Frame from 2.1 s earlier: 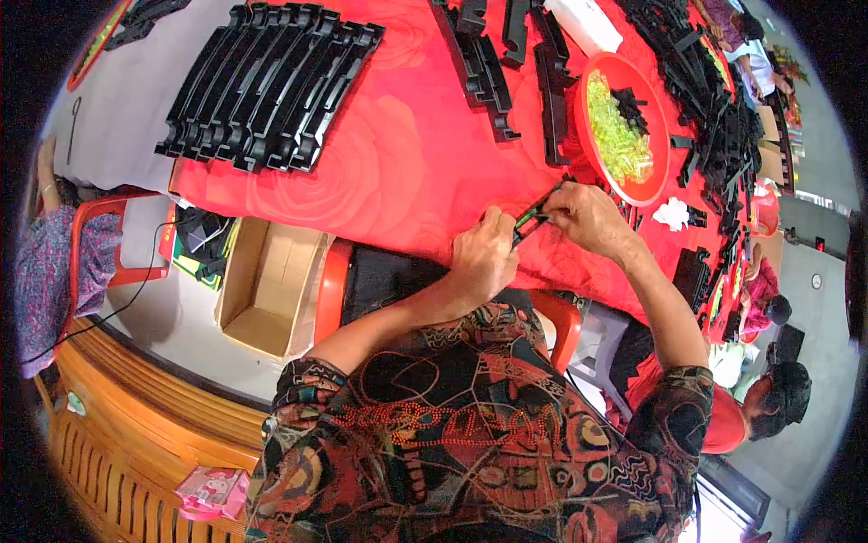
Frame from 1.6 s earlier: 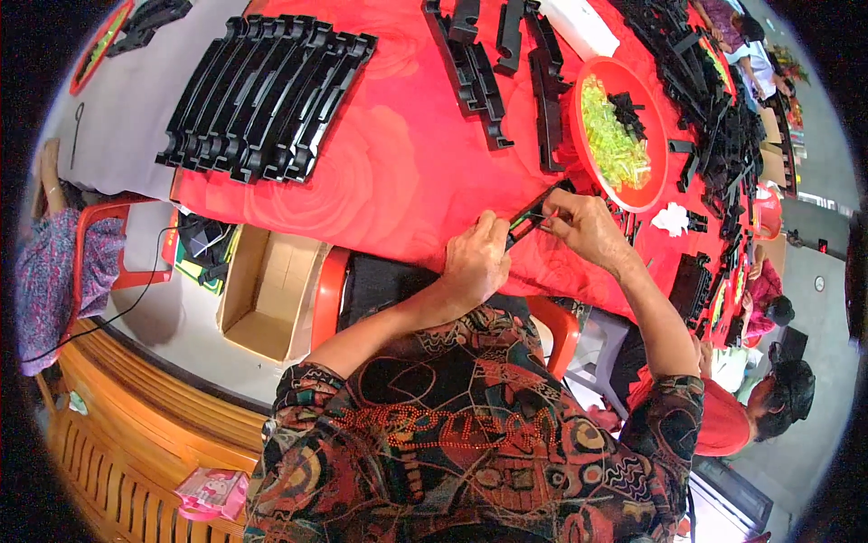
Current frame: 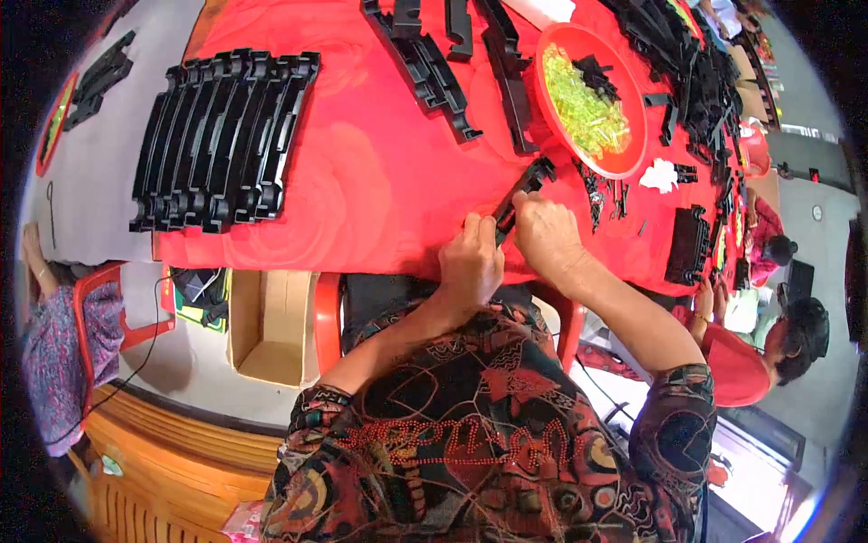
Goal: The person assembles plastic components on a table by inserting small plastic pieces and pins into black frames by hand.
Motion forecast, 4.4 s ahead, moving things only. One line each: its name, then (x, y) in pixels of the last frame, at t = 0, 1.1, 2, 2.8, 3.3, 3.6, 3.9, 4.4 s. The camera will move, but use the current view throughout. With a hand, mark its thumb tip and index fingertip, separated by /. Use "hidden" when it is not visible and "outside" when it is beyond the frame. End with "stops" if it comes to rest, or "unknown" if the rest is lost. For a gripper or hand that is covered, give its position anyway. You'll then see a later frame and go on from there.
long black plastic frame: (514, 202) (512, 202) (504, 213) (497, 215) (508, 202) (492, 199) (489, 200) (487, 188)
small yellow-green vial: hidden hidden (501, 216) (489, 226) (486, 226) hidden hidden hidden
thin silver metal pick: hidden hidden (517, 201) (495, 220) (543, 173) (495, 216) (492, 209) (503, 188)
left hand: (492, 246)/(490, 234) (495, 242)/(494, 232) (489, 242)/(486, 233) (492, 240)/(485, 221) (493, 236)/(487, 209) (487, 244)/(486, 228) (489, 244)/(489, 225) (484, 229)/(483, 216)
right hand: (523, 221)/(525, 210) (522, 201)/(524, 197) (527, 200)/(532, 204) (501, 229)/(500, 232) (554, 179)/(542, 177) (503, 219)/(492, 208) (501, 212)/(489, 207) (509, 209)/(496, 199)

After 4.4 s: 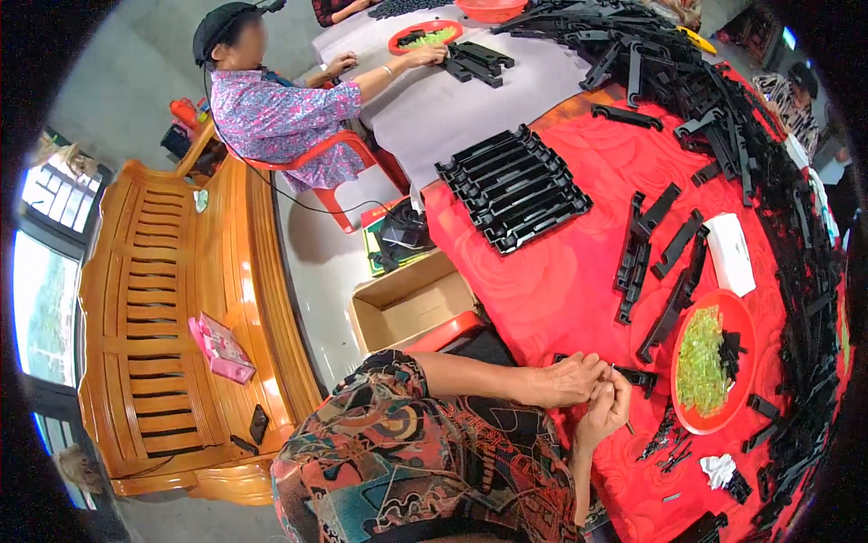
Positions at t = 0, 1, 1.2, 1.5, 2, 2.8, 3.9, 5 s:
long black plastic frame: (608, 371) (609, 373) (596, 372) (596, 372) (596, 372) (608, 371) (592, 307) (582, 362)
small yellow-green vial: hidden hidden hidden hidden hidden (617, 392) (601, 397) (585, 359)
thin silver metal pick: (615, 366) (650, 344) (631, 302) (600, 215) (609, 199) stops
left hand: (581, 391)/(589, 383) (599, 369)/(604, 357) (583, 328)/(583, 322) (576, 310)/(572, 315) (573, 311)/(571, 315) (577, 382)/(592, 349) (560, 325)/(563, 300) (551, 357)/(571, 328)
right hand: (607, 385)/(606, 372) (646, 361)/(647, 349) (634, 312)/(634, 304) (606, 224)/(608, 223) (641, 245)/(642, 236) (619, 399)/(619, 386) (606, 396)/(618, 377) (593, 368)/(600, 367)

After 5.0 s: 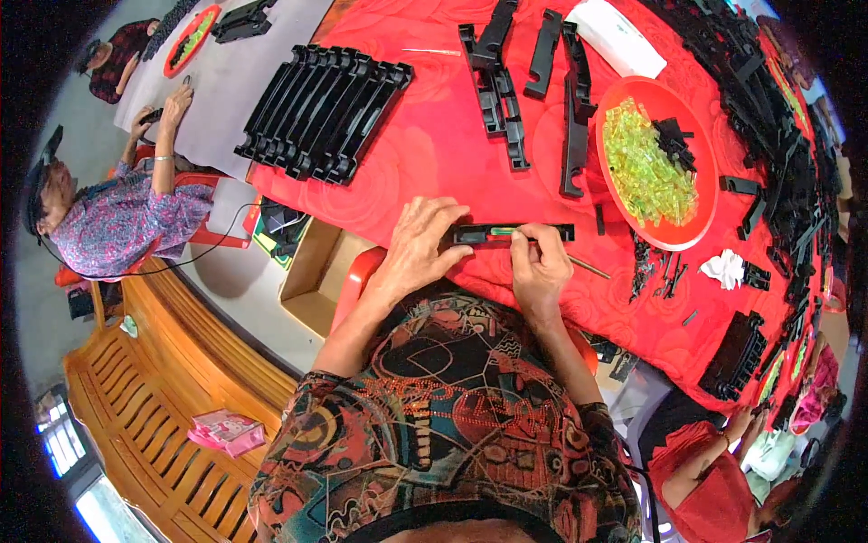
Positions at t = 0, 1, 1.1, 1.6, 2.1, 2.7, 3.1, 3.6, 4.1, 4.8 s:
long black plastic frame: (505, 233) (506, 234) (505, 234) (504, 234) (507, 234) (507, 232) (500, 221) (471, 204) (467, 209) (535, 226)
small yellow-green vial: (503, 231) (499, 236) (499, 237) (500, 237) (502, 238) (498, 238) hidden hidden hidden (525, 231)
left hand: (465, 250)/(464, 209) (471, 251)/(488, 232) (472, 252)/(488, 232) (473, 252)/(486, 232) (474, 248)/(488, 232) (470, 248)/(482, 234) (451, 232)/(468, 224) (425, 217)/(441, 203) (423, 223)/(434, 207) (494, 227)/(511, 222)
right hand: (518, 234)/(525, 231) (510, 240)/(515, 237) (512, 240)/(516, 237) (515, 239)/(520, 235) (515, 245)/(519, 239) (511, 254)/(516, 246) (485, 246)/(495, 238) (455, 225)/(462, 218) (442, 235)/(450, 226) (532, 251)/(545, 239)

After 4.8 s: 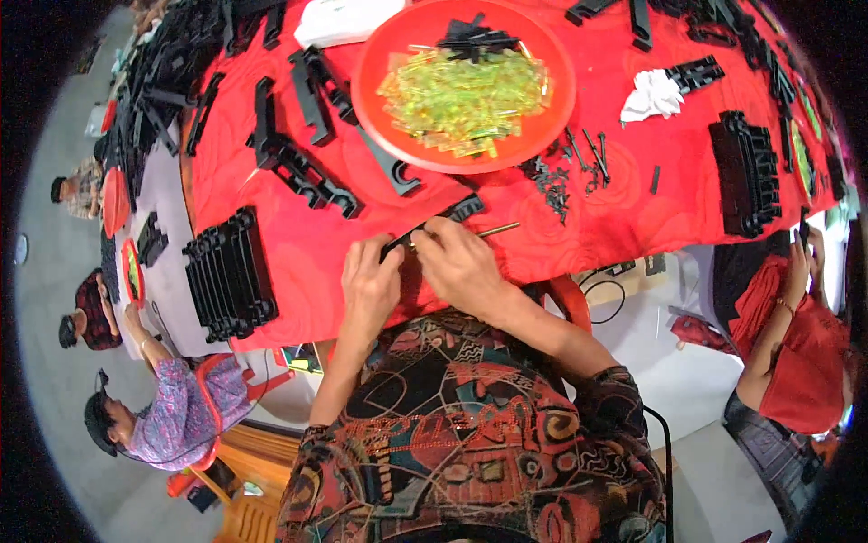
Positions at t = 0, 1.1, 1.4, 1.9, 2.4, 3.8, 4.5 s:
long black plastic frame: (423, 232) (408, 240) (405, 245) (405, 245) (404, 245) (425, 225) (402, 236)
small yellow-green vial: (412, 247) (417, 241) (415, 245) (416, 245) (417, 244) (429, 228) (411, 233)
brass rod: (494, 231) (447, 243) (416, 240) (410, 247) (434, 231) (491, 219) (437, 244)
left hand: (392, 261)/(400, 247) (401, 270)/(380, 245) (403, 267)/(385, 245) (403, 266)/(389, 245) (406, 268)/(397, 250) (413, 251)/(414, 234) (357, 249)/(355, 253)
right hand: (427, 260)/(425, 244) (445, 244)/(447, 233) (424, 240)/(423, 232) (423, 247)/(423, 241) (449, 226)/(454, 220) (507, 223)/(525, 220) (477, 134)/(473, 129)

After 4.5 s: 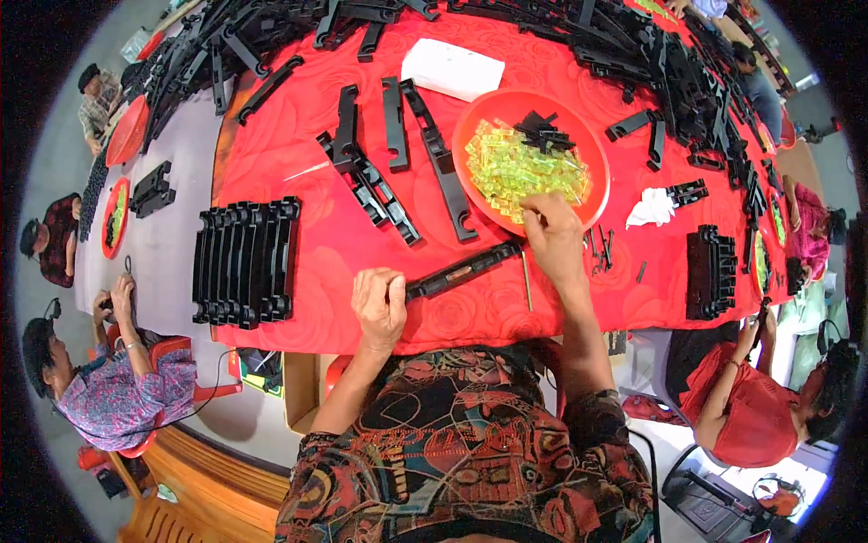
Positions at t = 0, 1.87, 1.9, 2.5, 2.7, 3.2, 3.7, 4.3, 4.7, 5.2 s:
small black plastic strip: hidden hidden hidden (594, 150) (530, 226) (463, 298) (466, 317) (463, 322) (478, 274) (473, 267)
left hand: (400, 275)/(396, 278) (409, 270)/(405, 276) (408, 270)/(404, 277) (401, 270)/(400, 270) (426, 295)/(423, 291) (447, 302)/(448, 320) (451, 317)/(448, 337) (450, 323)/(453, 343) (425, 296)/(420, 273) (421, 297)/(421, 270)
right hand: (533, 208)/(531, 204) (545, 146)/(548, 141) (545, 146)/(548, 141) (611, 141)/(609, 143) (548, 209)/(549, 212) (471, 283)/(480, 281) (476, 317)/(476, 300) (478, 318)/(477, 307) (492, 266)/(496, 265) (489, 261)/(494, 267)

